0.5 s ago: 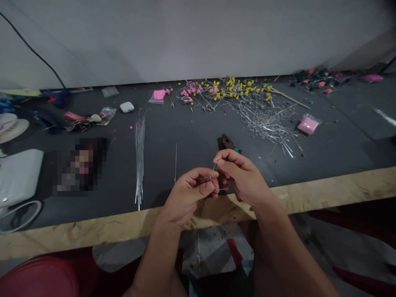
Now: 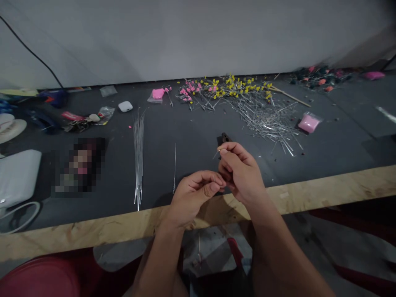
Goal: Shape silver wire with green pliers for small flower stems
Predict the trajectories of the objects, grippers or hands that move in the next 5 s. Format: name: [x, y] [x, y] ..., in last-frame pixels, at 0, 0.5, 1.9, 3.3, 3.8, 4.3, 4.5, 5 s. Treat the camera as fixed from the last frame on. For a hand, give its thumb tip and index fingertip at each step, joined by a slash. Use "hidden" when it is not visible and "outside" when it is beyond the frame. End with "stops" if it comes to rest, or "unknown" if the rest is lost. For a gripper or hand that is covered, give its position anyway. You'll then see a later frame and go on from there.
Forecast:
thin bent silver wire: [220, 169] [217, 171] [219, 181] [221, 194] [220, 197] [220, 198] [218, 198] [217, 195]
left hand: [220, 186]/[222, 183] [221, 191]/[217, 192] [218, 176]/[216, 178] [216, 180]/[216, 183] [217, 181]/[212, 183] [214, 183]/[211, 186] [211, 184]/[207, 184] [213, 184]/[207, 184]
right hand: [222, 150]/[221, 151] [215, 154]/[215, 156] [220, 165]/[220, 167] [212, 172]/[214, 171] [213, 175]/[214, 176] [213, 176]/[212, 177] [211, 175]/[210, 176] [209, 175]/[210, 177]

